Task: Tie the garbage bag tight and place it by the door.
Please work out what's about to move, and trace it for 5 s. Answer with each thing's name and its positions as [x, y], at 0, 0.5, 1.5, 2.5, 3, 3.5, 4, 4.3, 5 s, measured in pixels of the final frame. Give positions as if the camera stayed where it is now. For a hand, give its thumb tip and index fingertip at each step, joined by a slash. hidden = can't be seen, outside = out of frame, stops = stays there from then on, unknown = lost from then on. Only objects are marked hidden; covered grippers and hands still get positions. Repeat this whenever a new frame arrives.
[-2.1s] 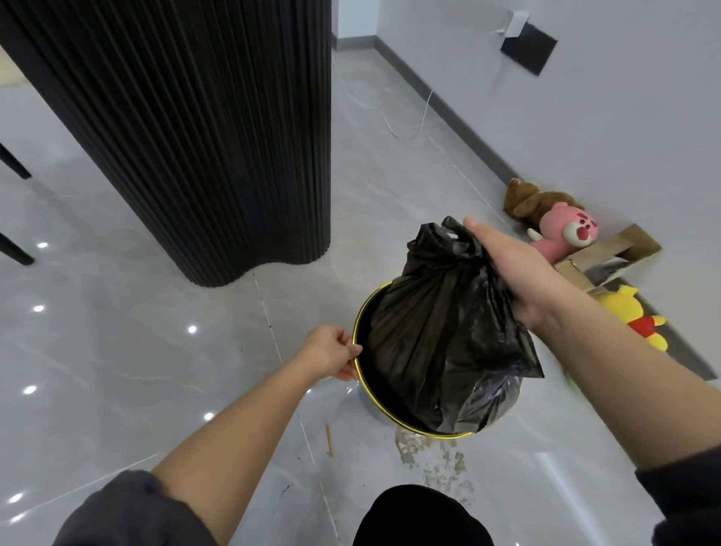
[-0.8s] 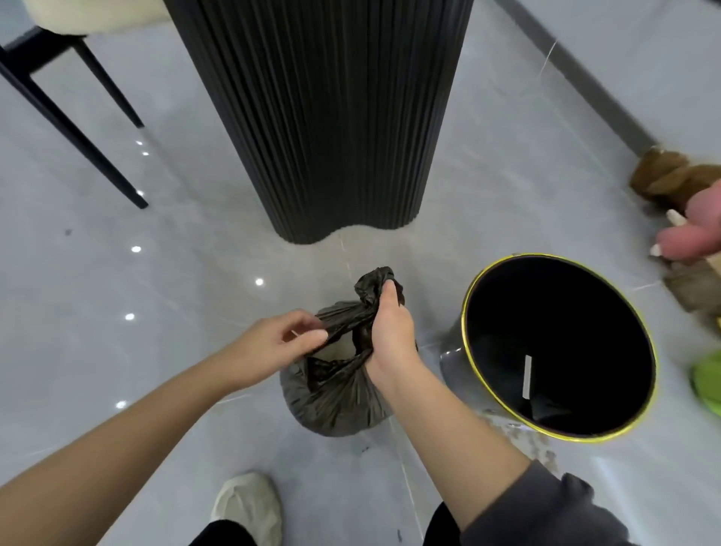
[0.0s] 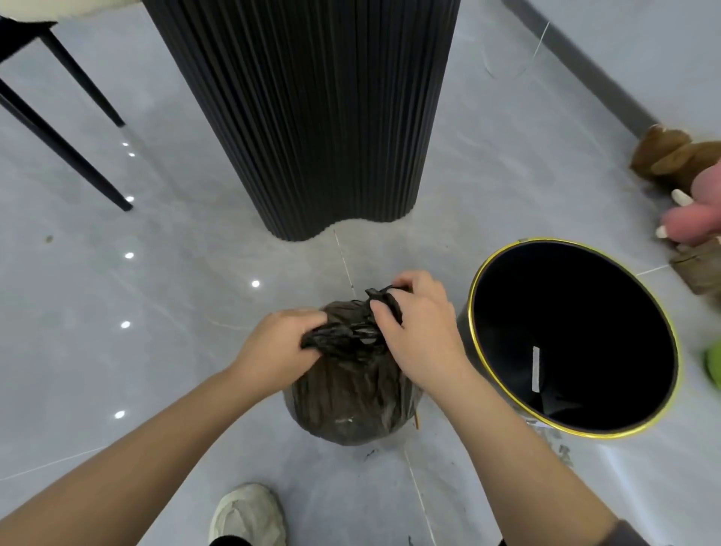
filled black garbage bag: [351, 375] [357, 374] [332, 358] [332, 372] [361, 369] [349, 389] [347, 376] [337, 395] [366, 407]
left hand: [327, 342]/[322, 348] [366, 359]/[363, 317] [296, 280]/[298, 271] [319, 325]/[311, 327] [365, 321]/[358, 300] [357, 312]/[354, 325] [348, 295]/[356, 308] [361, 285]/[368, 291] [393, 267]/[369, 284]
right hand: [376, 297]/[381, 308] [389, 281]/[381, 310] [393, 360]/[411, 334] [422, 323]/[434, 341] [391, 288]/[367, 295] [368, 322]/[356, 310] [369, 288]/[349, 298] [314, 365]/[319, 338] [328, 323]/[332, 331]

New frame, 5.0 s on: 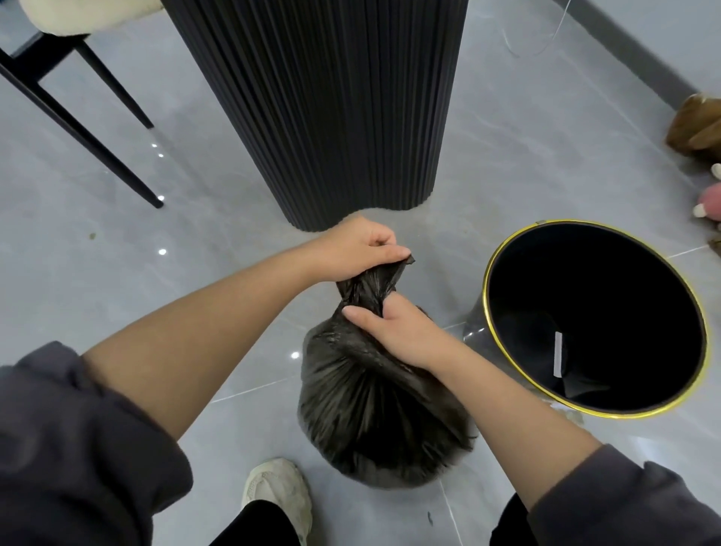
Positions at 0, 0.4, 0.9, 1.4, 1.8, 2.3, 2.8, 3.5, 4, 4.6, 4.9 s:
filled black garbage bag: [381, 385] [384, 354] [364, 377] [386, 385] [365, 366] [375, 338] [362, 326] [361, 317] [367, 342] [354, 322] [364, 332]
left hand: [406, 252]/[383, 268] [361, 279]/[339, 294] [352, 287]/[350, 299] [343, 327]/[384, 289] [346, 310]/[340, 324] [357, 300]/[332, 322] [338, 269]/[330, 296] [337, 265]/[330, 291] [341, 268]/[334, 289] [335, 263]/[329, 287] [335, 264]/[329, 285]
right hand: [344, 306]/[348, 314] [360, 289]/[388, 318] [345, 337]/[337, 319] [353, 341]/[358, 340] [360, 332]/[367, 335] [351, 312]/[361, 310] [347, 300]/[366, 298] [347, 292]/[364, 281] [355, 291]/[365, 287] [348, 293]/[362, 294] [347, 288]/[358, 287]

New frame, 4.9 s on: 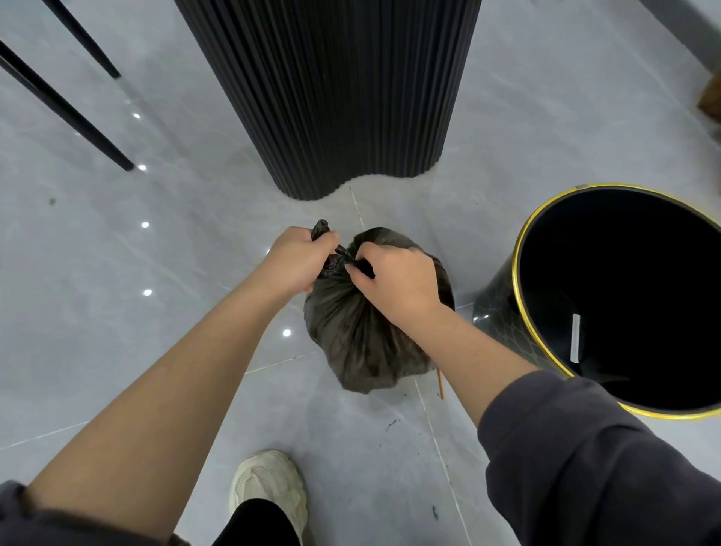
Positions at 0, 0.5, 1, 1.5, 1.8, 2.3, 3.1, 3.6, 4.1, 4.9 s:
filled black garbage bag: [370, 315] [371, 300] [364, 309] [379, 311] [378, 304] [379, 311] [370, 323] [367, 302] [366, 328] [361, 322]
left hand: [335, 234]/[328, 259] [335, 232]/[327, 259] [349, 233]/[339, 262] [356, 236]/[347, 263] [356, 236]/[347, 262] [346, 244]/[339, 265] [329, 249]/[326, 254] [333, 249]/[332, 255] [338, 245]/[347, 244] [336, 244]/[337, 245]
right hand: [348, 263]/[362, 262] [346, 265]/[362, 248] [360, 274]/[378, 270] [361, 269]/[384, 271] [359, 268]/[371, 267] [356, 264]/[363, 257] [349, 270]/[360, 271] [365, 275]/[377, 280] [358, 288]/[364, 293] [363, 278]/[374, 280]

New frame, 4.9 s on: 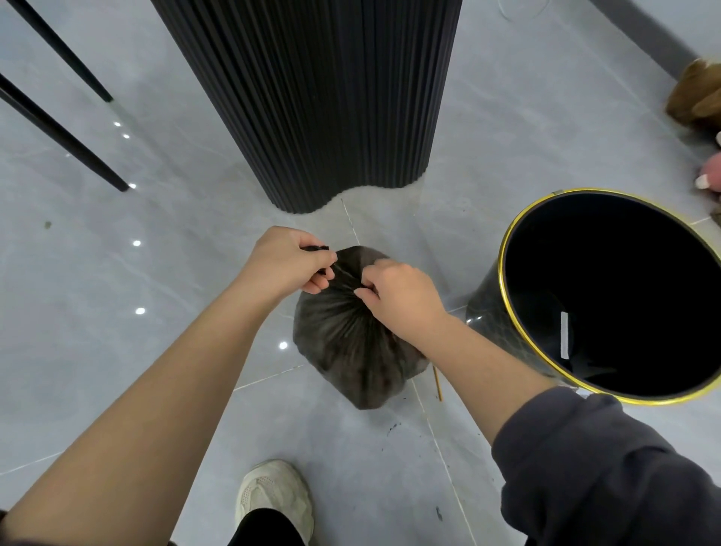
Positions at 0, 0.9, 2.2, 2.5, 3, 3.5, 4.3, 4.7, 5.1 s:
filled black garbage bag: [358, 329] [360, 319] [345, 355] [361, 338] [377, 321] [377, 319] [370, 311] [367, 314] [363, 318]
left hand: [332, 255]/[332, 256] [331, 258]/[335, 260] [362, 281]/[363, 280] [341, 268]/[344, 266] [371, 311]/[387, 320] [366, 311]/[383, 319] [385, 314]/[387, 315] [373, 289]/[380, 303] [357, 287]/[362, 285]
right hand: [358, 286]/[369, 288] [355, 291]/[360, 289] [353, 331]/[356, 333] [373, 296]/[377, 302] [398, 284]/[393, 293] [392, 288]/[399, 298] [385, 281]/[386, 284] [378, 283]/[378, 286] [372, 300]/[374, 292]

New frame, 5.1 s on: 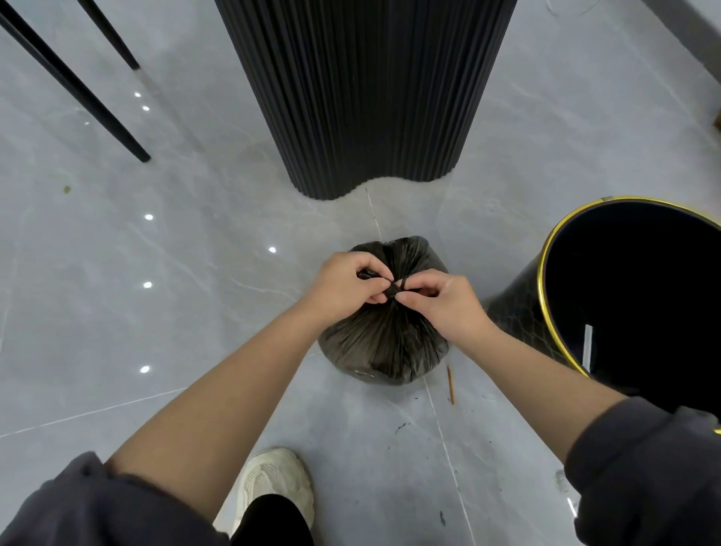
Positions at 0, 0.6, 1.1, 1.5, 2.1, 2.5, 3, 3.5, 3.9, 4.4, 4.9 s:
filled black garbage bag: [386, 313] [395, 327] [398, 329] [393, 328] [386, 327] [388, 324] [386, 325] [387, 329] [387, 335] [412, 320] [338, 239]
left hand: [383, 281]/[389, 279] [385, 283]/[399, 278] [406, 287]/[411, 285] [393, 293]/[398, 292] [394, 286]/[393, 281] [393, 284]/[402, 278] [400, 276]/[397, 281] [391, 289]/[397, 286] [379, 286]/[389, 282] [390, 325]/[385, 287] [262, 204]/[269, 195]
right hand: [397, 296]/[399, 287] [399, 304]/[402, 296] [404, 305]/[406, 296] [407, 290]/[405, 286] [403, 290]/[398, 278] [405, 289]/[403, 274] [412, 291]/[406, 282] [407, 292]/[399, 282] [397, 304]/[397, 300] [401, 297]/[409, 301] [376, 235]/[403, 224]

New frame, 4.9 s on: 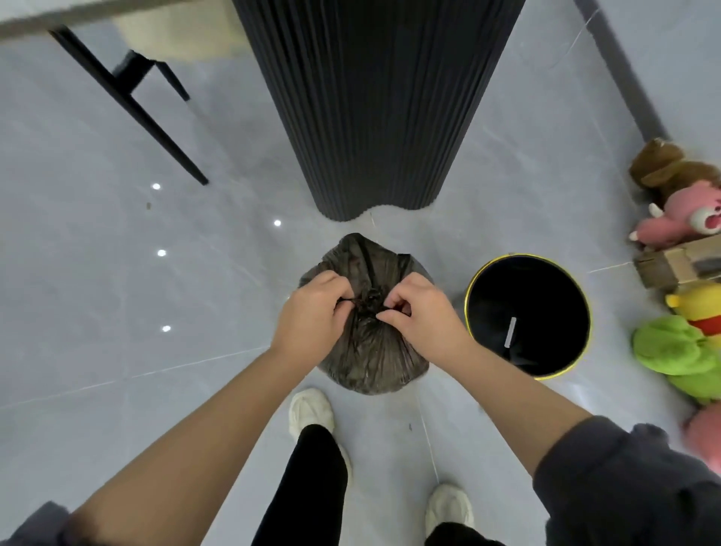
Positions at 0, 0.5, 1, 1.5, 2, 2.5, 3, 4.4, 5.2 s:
filled black garbage bag: [367, 315] [136, 309] outside outside outside outside outside outside outside
left hand: [345, 303]/[348, 302] [80, 294]/[91, 290] outside outside outside outside outside outside outside
right hand: [378, 314]/[386, 311] [146, 306]/[163, 300] outside outside outside outside outside outside outside

